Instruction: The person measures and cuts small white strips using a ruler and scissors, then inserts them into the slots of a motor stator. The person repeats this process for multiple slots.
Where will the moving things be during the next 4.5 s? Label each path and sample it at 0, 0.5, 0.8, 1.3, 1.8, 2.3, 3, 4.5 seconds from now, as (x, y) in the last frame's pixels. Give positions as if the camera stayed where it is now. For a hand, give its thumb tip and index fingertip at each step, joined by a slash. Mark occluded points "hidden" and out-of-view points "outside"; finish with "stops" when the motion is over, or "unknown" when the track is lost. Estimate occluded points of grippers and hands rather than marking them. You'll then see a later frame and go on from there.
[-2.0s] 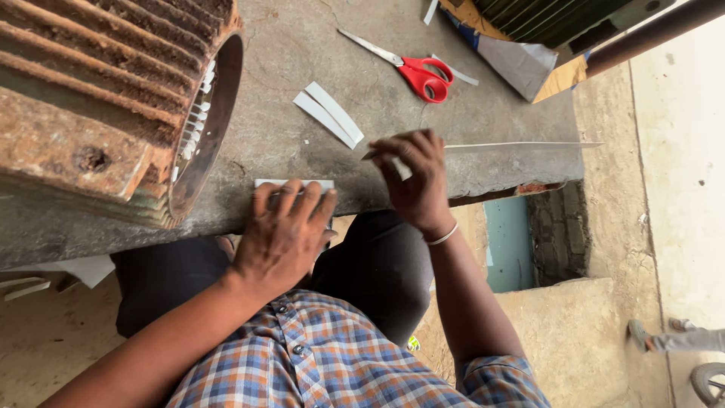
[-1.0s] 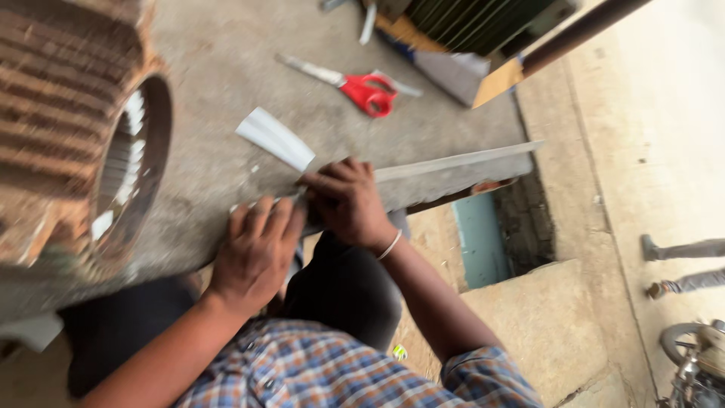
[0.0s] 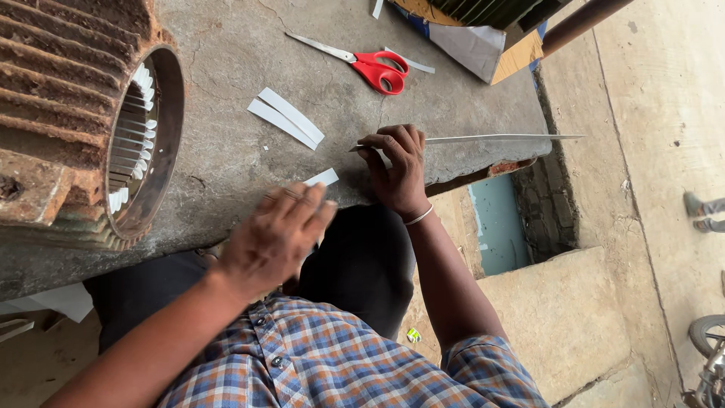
steel ruler: (467, 138) (456, 146) (440, 147) (436, 141) (412, 148) (384, 141) stops
white paper strip: (308, 186) (308, 186) (304, 186) (295, 187) (279, 218) (257, 260) (248, 245) (186, 128)
left hand: (305, 222)/(324, 195) (331, 222)/(334, 181) (314, 219)/(326, 187) (314, 216)/(321, 186) (277, 244)/(295, 217) (251, 268)/(243, 263) (228, 254)/(220, 243) (48, 279)/(47, 260)
right hand: (360, 150)/(363, 142) (348, 176)/(340, 160) (338, 182)/(331, 166) (337, 182)/(329, 161) (275, 190)/(261, 165) (260, 251)/(256, 255) (235, 269)/(232, 240) (155, 122)/(161, 107)

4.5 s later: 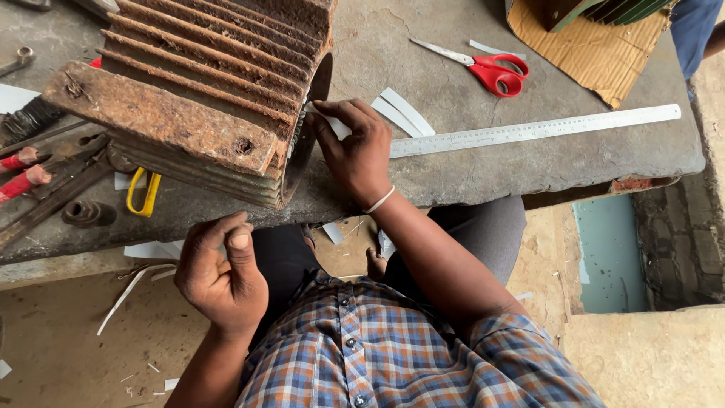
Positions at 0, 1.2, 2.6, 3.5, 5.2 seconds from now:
white paper strip: (334, 125) (305, 100) (309, 113) hidden hidden
left hand: (241, 228)/(241, 214) (95, 190)/(141, 205) (123, 28)/(136, 21) (146, 57)/(151, 43) unknown
right hand: (313, 119)/(319, 107) (318, 129)/(304, 108) (314, 131)/(311, 118) (394, 105)/(412, 91) (371, 244)/(368, 236)

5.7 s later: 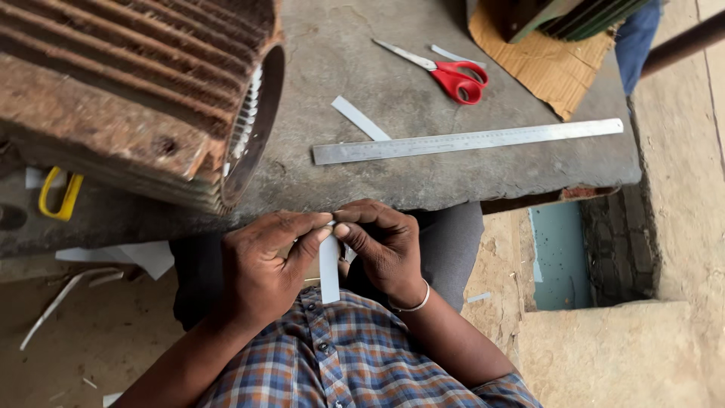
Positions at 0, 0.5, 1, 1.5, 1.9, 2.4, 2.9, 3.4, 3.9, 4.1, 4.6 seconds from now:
white paper strip: (328, 263) (319, 259) (331, 215) hidden hidden hidden (395, 190) (347, 233) (343, 238) (344, 240) (337, 249)
left hand: (325, 229)/(325, 214) (324, 226)/(322, 212) (332, 213)/(333, 203) (344, 209)/(337, 203) (354, 224)/(347, 213) (346, 225)/(341, 217) (333, 214)/(331, 195) (330, 217)/(329, 202) (332, 217)/(332, 199) (334, 219)/(336, 202) (339, 218)/(337, 205)
right hand: (340, 230)/(336, 218) (337, 224)/(337, 218) (354, 206)/(343, 200) (376, 177)/(373, 174) (385, 178)/(382, 178) (373, 190)/(368, 187) (401, 160)/(411, 152) (387, 179)/(386, 177) (381, 189)/(378, 179) (382, 186)/(379, 180) (373, 194)/(369, 189)

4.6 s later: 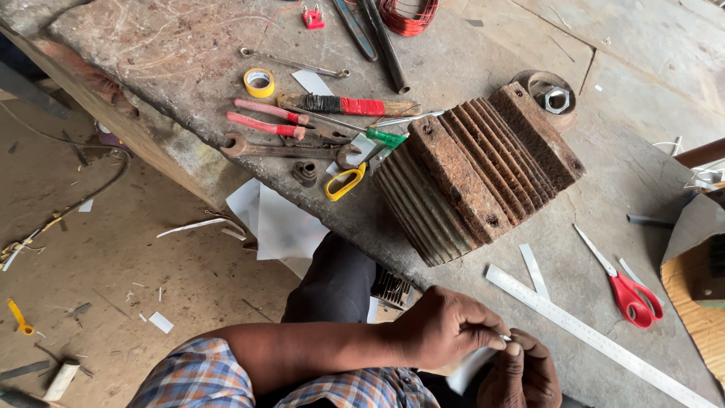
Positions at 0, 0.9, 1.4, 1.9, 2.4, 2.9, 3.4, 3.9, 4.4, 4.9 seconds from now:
steel ruler: (600, 341) (600, 341) (600, 341) outside outside outside outside outside outside (696, 403)
white paper strip: (473, 366) (471, 329) (469, 308) (465, 302) (514, 326) (501, 317) (500, 314) (498, 323) stops
left hand: (501, 344)/(501, 333) (506, 370)/(505, 365) (480, 340)/(490, 332) (469, 349)/(488, 330) (507, 358)/(538, 343) (490, 354)/(525, 341) (491, 345)/(513, 328) (476, 326)/(496, 329) (500, 376)/(526, 345) (493, 353)/(525, 340)
right hand: (515, 345)/(512, 337) (516, 368)/(513, 362) (518, 322)/(538, 302) (562, 318)/(575, 312) (547, 351)/(550, 335) (551, 343)/(556, 324) (529, 358)/(533, 337) (552, 343)/(559, 328) (547, 346)/(555, 329) (536, 338)/(540, 322)

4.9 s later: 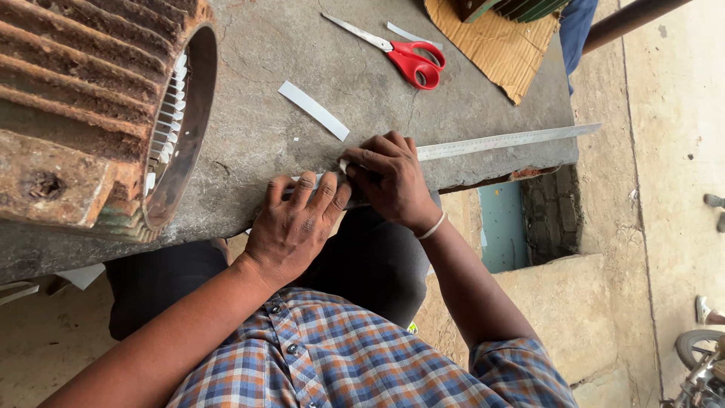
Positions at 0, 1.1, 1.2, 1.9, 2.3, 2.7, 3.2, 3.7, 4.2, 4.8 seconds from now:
steel ruler: (472, 145) (447, 141) stops
white paper strip: (314, 181) (254, 218) (263, 225) (292, 223) (273, 234) (246, 258) (211, 237) (214, 214) (207, 217) (172, 183)
left hand: (327, 214)/(342, 182) (271, 236)/(264, 232) (277, 244)/(271, 240) (289, 223)/(282, 208) (261, 238)/(264, 229) (231, 267)/(221, 258) (163, 275)/(145, 252) outside outside outside
right hand: (350, 171)/(344, 155) (296, 238)/(289, 221) (296, 239)/(291, 229) (299, 234)/(299, 209) (278, 245)/(279, 228) (245, 281)/(238, 254) (208, 249)/(206, 220) (172, 177)/(175, 182) (176, 170)/(176, 176) (171, 180)/(163, 166)

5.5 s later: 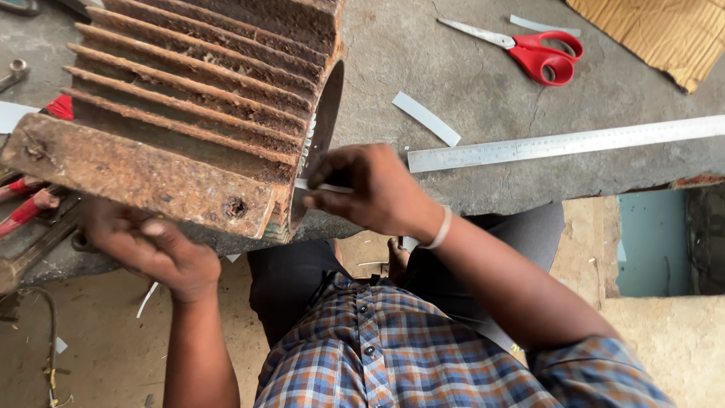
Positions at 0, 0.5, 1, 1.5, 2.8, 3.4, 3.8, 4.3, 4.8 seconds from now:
white paper strip: (322, 187) (302, 187) (300, 186) (299, 184) hidden hidden hidden hidden hidden
white paper strip: (427, 118) (427, 118) (427, 118) (427, 118) (406, 117) (383, 243) (389, 242) (381, 278) (392, 270)
left hand: (144, 227)/(119, 197) (140, 239)/(115, 180) (136, 213)/(102, 179) (124, 212)/(106, 165) (257, 290)/(255, 273) (367, 240)/(363, 218) (368, 245)/(371, 233) (369, 239)/(371, 225) (390, 239)/(390, 224)
right hand: (308, 199)/(313, 191) (305, 193)/(308, 192) (303, 193)/(306, 194) (310, 190)/(315, 171) (418, 151)/(411, 128) (388, 260)/(390, 239) (405, 260)/(411, 232) (393, 249)/(397, 241) (408, 235)/(403, 226)

